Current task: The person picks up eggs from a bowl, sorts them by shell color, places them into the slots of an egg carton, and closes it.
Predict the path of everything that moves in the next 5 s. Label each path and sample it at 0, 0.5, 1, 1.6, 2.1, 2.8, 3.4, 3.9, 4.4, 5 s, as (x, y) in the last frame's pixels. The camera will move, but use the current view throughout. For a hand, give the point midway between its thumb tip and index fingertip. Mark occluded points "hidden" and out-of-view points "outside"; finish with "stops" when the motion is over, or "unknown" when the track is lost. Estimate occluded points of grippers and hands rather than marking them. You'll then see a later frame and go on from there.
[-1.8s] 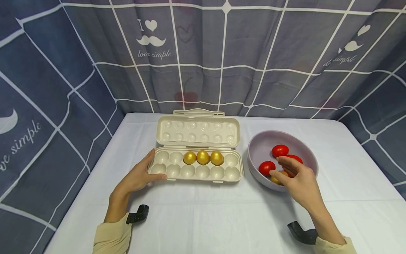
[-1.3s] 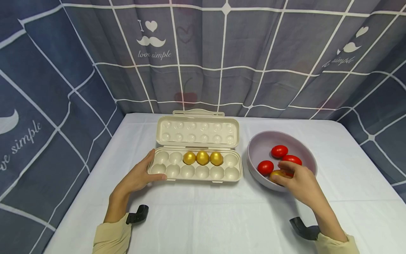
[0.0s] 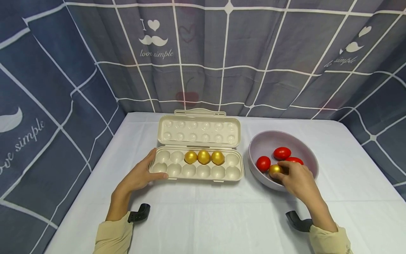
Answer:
gold egg: (276, 171) (275, 169) (275, 167) (275, 163) (263, 159) (235, 163) (231, 159) stops
right hand: (275, 171) (275, 169) (277, 168) (278, 165) (265, 161) (236, 164) (232, 159) (229, 158) stops

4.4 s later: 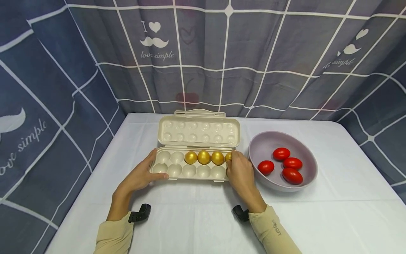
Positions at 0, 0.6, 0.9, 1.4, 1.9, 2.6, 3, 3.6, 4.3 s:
right hand: (228, 162) (227, 159) (229, 158) (236, 160) (256, 156) (269, 160) (271, 164) (268, 166) (262, 166)

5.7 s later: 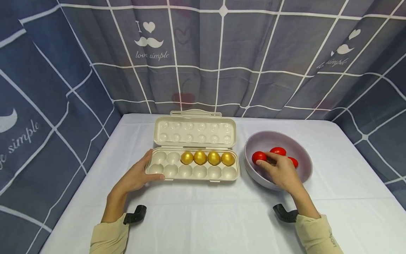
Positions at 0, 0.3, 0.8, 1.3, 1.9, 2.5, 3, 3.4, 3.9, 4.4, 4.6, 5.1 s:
red egg: (259, 158) (259, 158) (261, 157) (254, 155) (238, 162) (225, 167) (211, 170) (201, 170) (192, 169) (185, 170) stops
right hand: (259, 159) (260, 158) (261, 157) (254, 156) (238, 162) (224, 168) (209, 172) (199, 172) (190, 170) (183, 170) stops

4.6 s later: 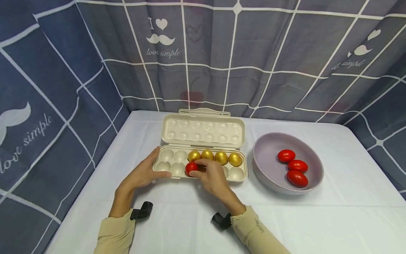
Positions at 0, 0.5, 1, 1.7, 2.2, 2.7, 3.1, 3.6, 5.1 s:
red egg: (298, 179) (298, 179) (298, 179) (298, 179) (298, 179) (298, 179) (298, 179) (298, 179) (288, 174)
right hand: (190, 169) (188, 170) (190, 171) (202, 167) (217, 170) (241, 167) (263, 169) (290, 168) (285, 175)

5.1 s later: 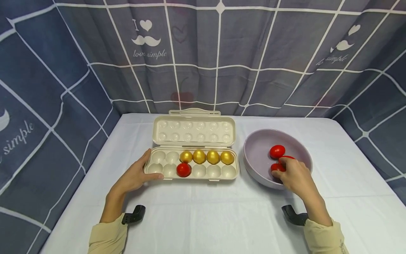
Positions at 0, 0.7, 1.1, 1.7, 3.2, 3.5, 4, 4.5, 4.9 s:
red egg: (278, 169) (267, 169) (264, 168) (264, 165) (251, 158) (241, 159) (223, 163) (213, 166) (204, 166)
right hand: (275, 171) (265, 171) (261, 171) (262, 165) (251, 158) (239, 160) (221, 163) (210, 167) (200, 168)

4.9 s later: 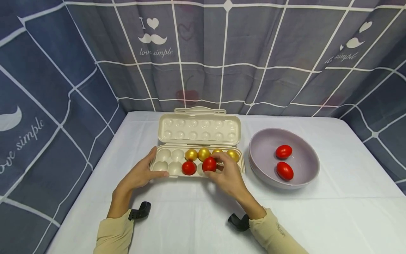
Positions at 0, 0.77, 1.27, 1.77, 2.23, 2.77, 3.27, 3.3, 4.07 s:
right hand: (206, 167) (201, 167) (201, 168) (202, 168) (206, 163) (214, 155) (225, 154) (226, 155) (250, 156)

